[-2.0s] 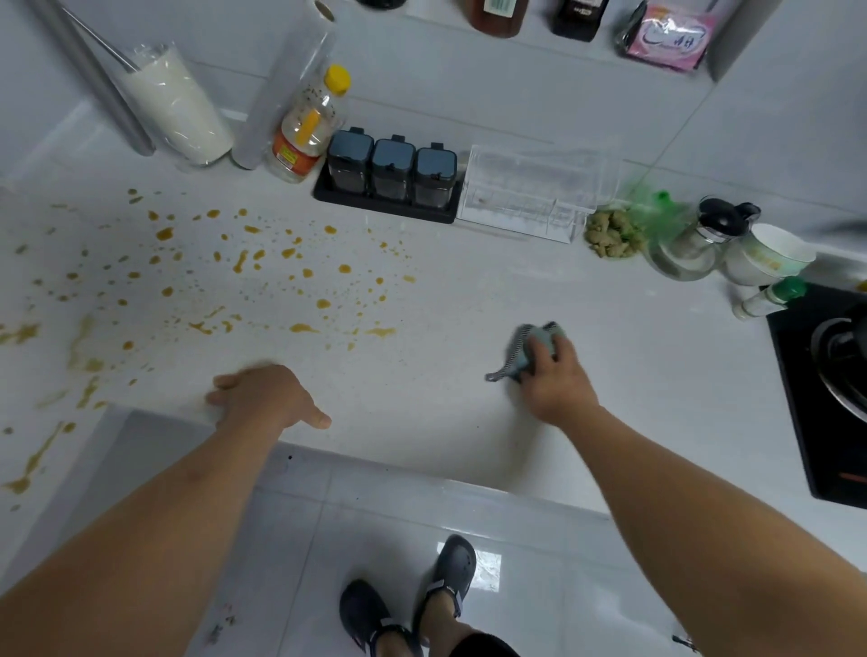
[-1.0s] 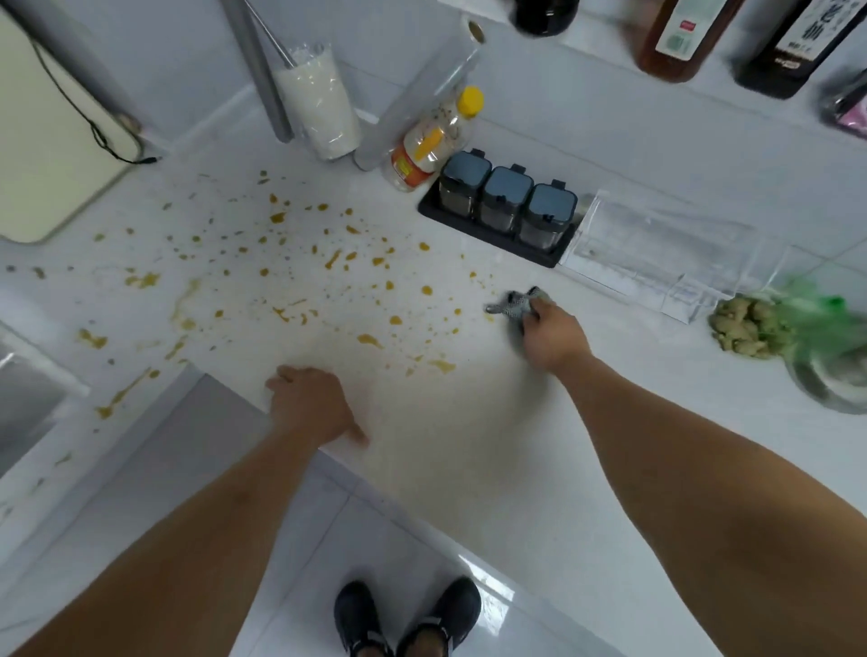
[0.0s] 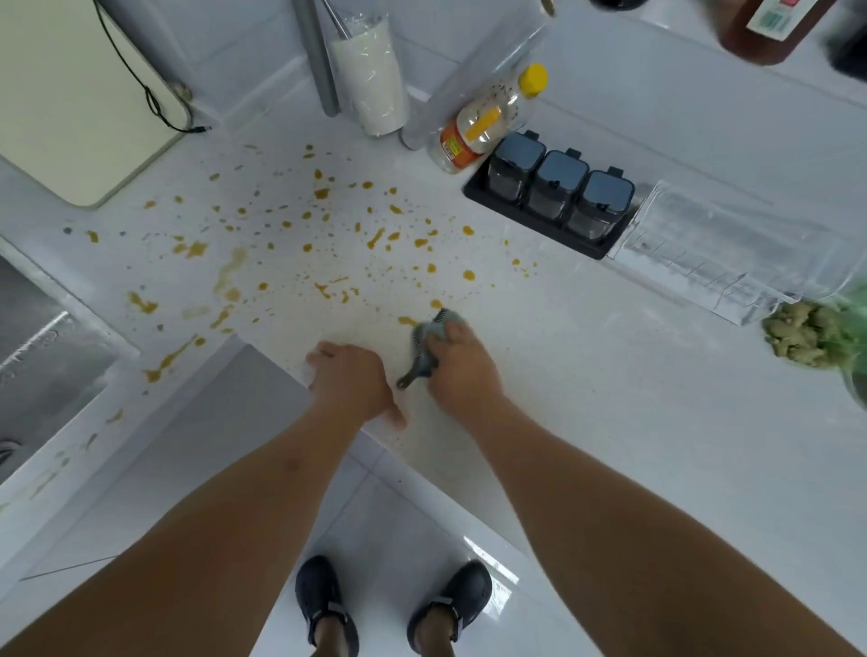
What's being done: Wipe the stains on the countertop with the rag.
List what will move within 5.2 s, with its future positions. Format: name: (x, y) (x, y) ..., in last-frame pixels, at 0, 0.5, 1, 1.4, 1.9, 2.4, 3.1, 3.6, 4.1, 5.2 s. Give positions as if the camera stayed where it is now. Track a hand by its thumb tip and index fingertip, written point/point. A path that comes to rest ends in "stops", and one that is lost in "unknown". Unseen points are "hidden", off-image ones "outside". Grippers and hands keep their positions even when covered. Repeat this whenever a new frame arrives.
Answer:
grey-blue rag: (429, 343) (553, 351) (380, 350) (519, 379) (388, 345) (433, 311) (369, 329) (555, 381) (513, 397) (547, 301)
left hand: (405, 423)/(347, 357) (399, 421)/(344, 368) (332, 373)/(301, 358) (333, 381)/(310, 350) (339, 380)/(310, 362) (340, 382)/(306, 365) (335, 385)/(306, 360) (326, 381)/(302, 344) (454, 385)/(432, 332) (466, 354)/(430, 335)
right hand: (435, 363)/(431, 347) (546, 375)/(546, 351) (377, 378)/(381, 343) (507, 406)/(514, 379) (389, 380)/(389, 343) (422, 334)/(432, 306) (360, 352)/(369, 326) (539, 409)/(546, 384) (504, 425)/(501, 398) (533, 340)/(541, 302)

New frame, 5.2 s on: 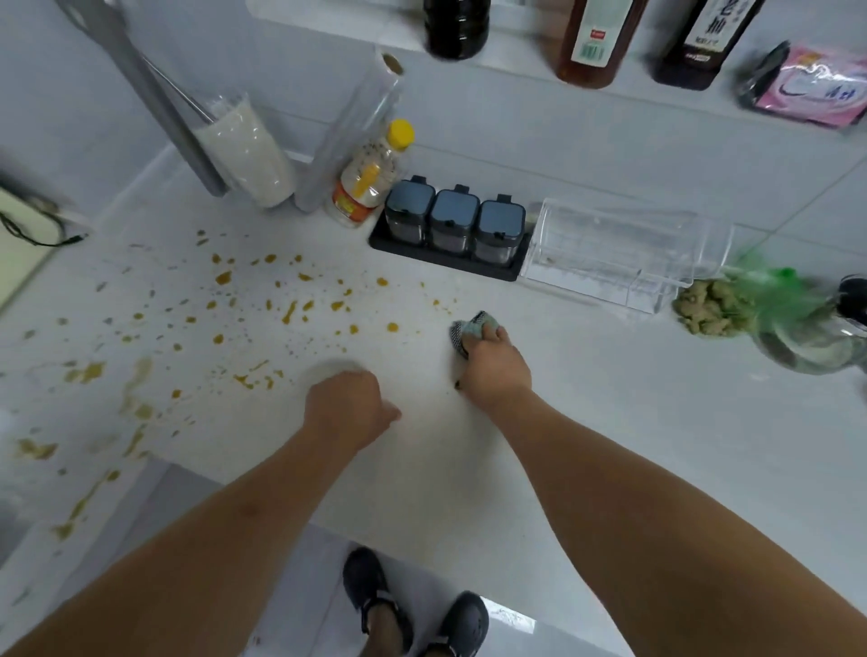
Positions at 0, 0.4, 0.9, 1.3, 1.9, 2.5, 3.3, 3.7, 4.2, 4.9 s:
grey-blue rag: (471, 333) (439, 295) (443, 299) (382, 307) (366, 341) (378, 336) (409, 333) (389, 368) (384, 360) (512, 337)
left hand: (404, 410)/(364, 398) (395, 411)/(365, 394) (368, 401)/(352, 383) (342, 396)/(335, 385) (307, 438)/(252, 468) (322, 436)/(270, 462) (321, 433)/(265, 468) (321, 434)/(268, 462) (326, 441)/(271, 459) (323, 443)/(254, 455)
right hand: (467, 375)/(467, 335) (441, 322)/(438, 292) (448, 335)/(437, 296) (391, 347)/(373, 303) (382, 382)/(356, 335) (383, 380)/(367, 331) (420, 339)/(421, 319) (397, 403)/(383, 384) (380, 393)/(394, 356) (489, 362)/(526, 334)

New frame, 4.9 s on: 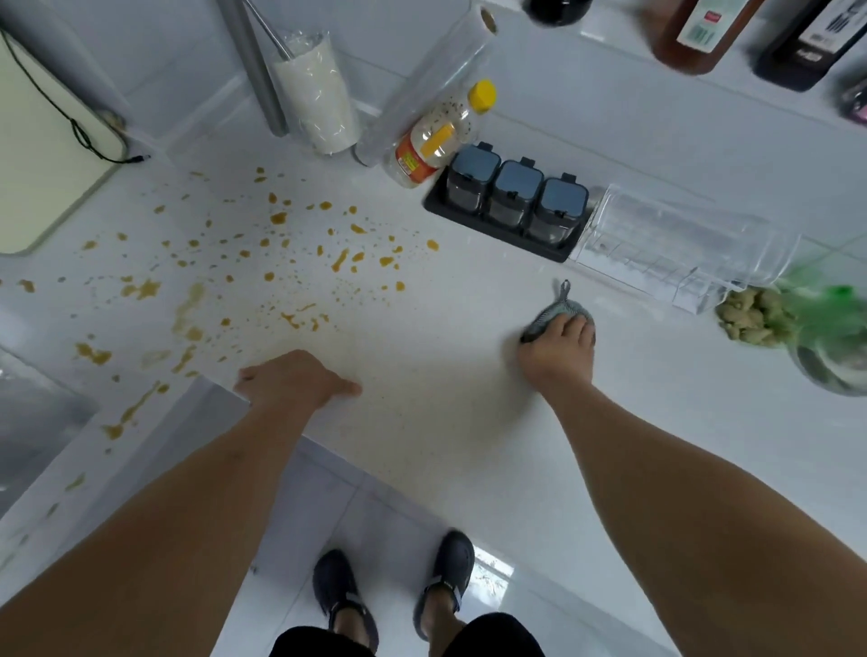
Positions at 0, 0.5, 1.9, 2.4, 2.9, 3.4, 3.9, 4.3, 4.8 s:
grey-blue rag: (557, 318) (524, 415) (826, 590) (558, 442) (638, 448) (336, 363) (440, 351) (460, 265) (385, 290)
left hand: (363, 390)/(295, 391) (356, 390)/(292, 378) (507, 497)/(505, 385) (512, 508)/(501, 402) (384, 414)/(382, 379) (213, 403)/(195, 406) (308, 392)/(280, 388) (347, 355)/(298, 365) (348, 362)/(291, 374)
right hand: (531, 340)/(571, 319) (495, 441)/(545, 411) (749, 583)/(833, 595) (559, 482)/(567, 433) (611, 475)/(650, 452) (333, 399)/(345, 347) (445, 385)/(455, 338) (464, 296)/(468, 255) (394, 317)/(386, 274)

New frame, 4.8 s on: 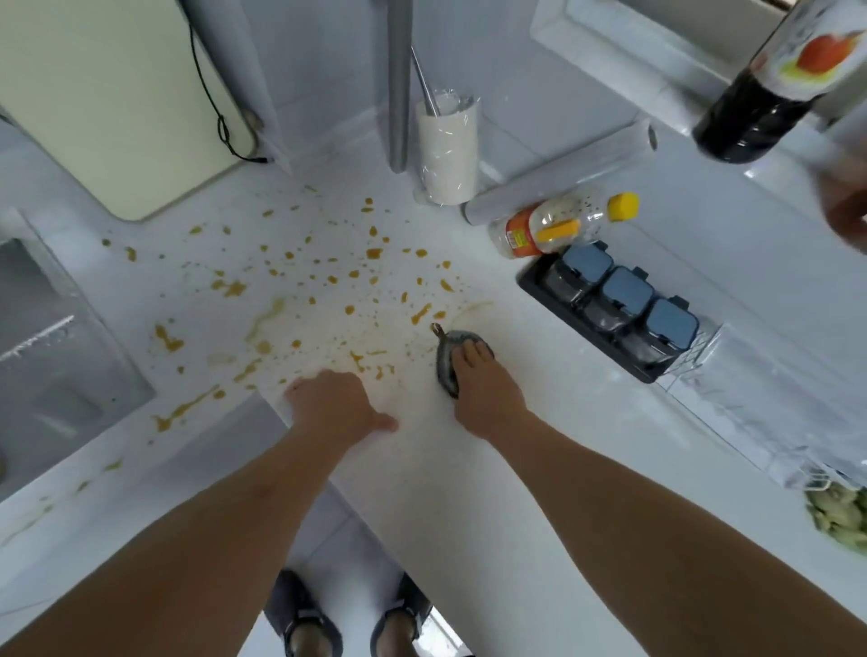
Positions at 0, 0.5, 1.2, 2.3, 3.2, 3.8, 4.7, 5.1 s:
grey-blue rag: (458, 356) (494, 307) (530, 347) (392, 373) (476, 349) (392, 373) (386, 372) (497, 373)
left hand: (404, 424)/(345, 419) (373, 445)/(332, 424) (367, 440)/(338, 423) (373, 438)/(338, 416) (374, 440)/(335, 420) (376, 440)/(331, 415) (328, 445)/(310, 402) (327, 446)/(308, 408)
right hand: (459, 386)/(463, 340) (485, 326)/(501, 309) (520, 380)/(537, 349) (414, 397)/(412, 358) (482, 383)/(480, 350) (404, 403)/(398, 378) (377, 399)/(376, 371) (490, 394)/(491, 381)

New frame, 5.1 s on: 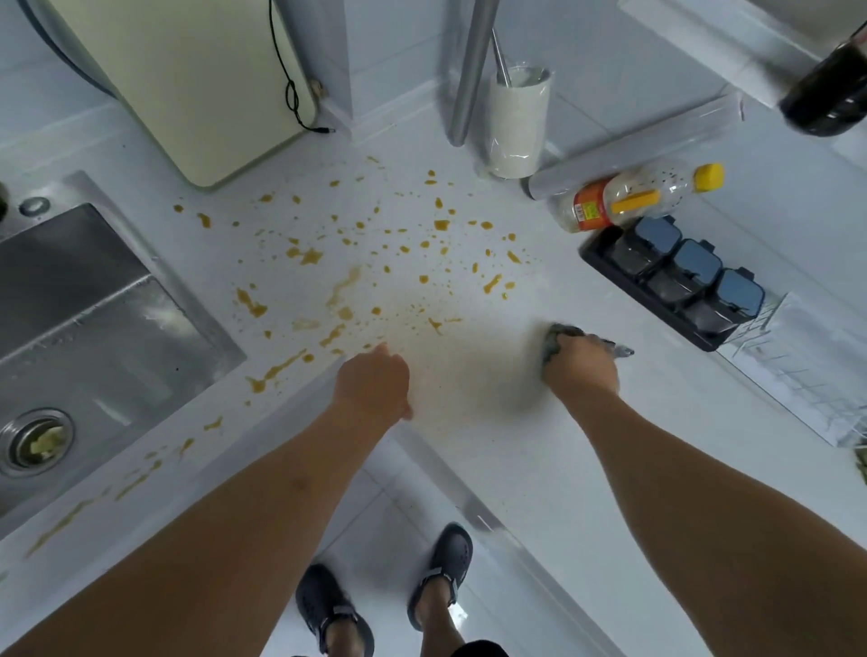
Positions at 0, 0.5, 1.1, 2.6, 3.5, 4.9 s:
grey-blue rag: (569, 341) (480, 345) (478, 324) (504, 299) (447, 308) (450, 367)
left hand: (411, 409)/(390, 373) (408, 412)/(391, 392) (411, 414)/(389, 389) (407, 410)/(392, 367) (352, 399)/(336, 376) (305, 420)/(303, 415)
right hand: (563, 361)/(560, 350) (480, 364)/(463, 343) (490, 337)/(475, 313) (502, 326)/(494, 296) (451, 330)/(450, 302) (479, 355)/(472, 343)

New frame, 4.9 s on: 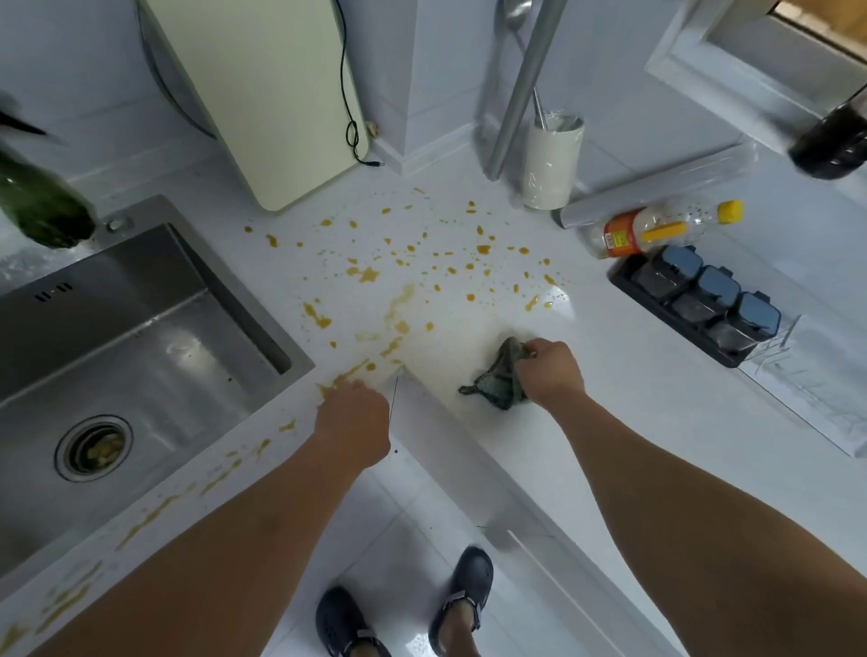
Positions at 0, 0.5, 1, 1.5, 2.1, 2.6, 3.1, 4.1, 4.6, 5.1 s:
grey-blue rag: (501, 377) (463, 364) (461, 360) (494, 339) (591, 308) (687, 362) (534, 389) (646, 529) outside (666, 533)
left hand: (372, 423)/(370, 418) (374, 434)/(364, 403) (384, 405)/(388, 414) (470, 374)/(454, 357) (514, 395)/(474, 348) (512, 392)/(485, 367) (502, 386)/(491, 368) (600, 536)/(608, 501) (649, 584)/(634, 518) (458, 498)/(446, 457)
right hand: (529, 365)/(520, 355) (472, 378)/(464, 351) (471, 386)/(457, 354) (499, 367)/(489, 340) (588, 327)/(592, 309) (689, 386)/(684, 363) (527, 421)/(529, 383) (634, 566)/(641, 520) outside (653, 569)/(658, 528)

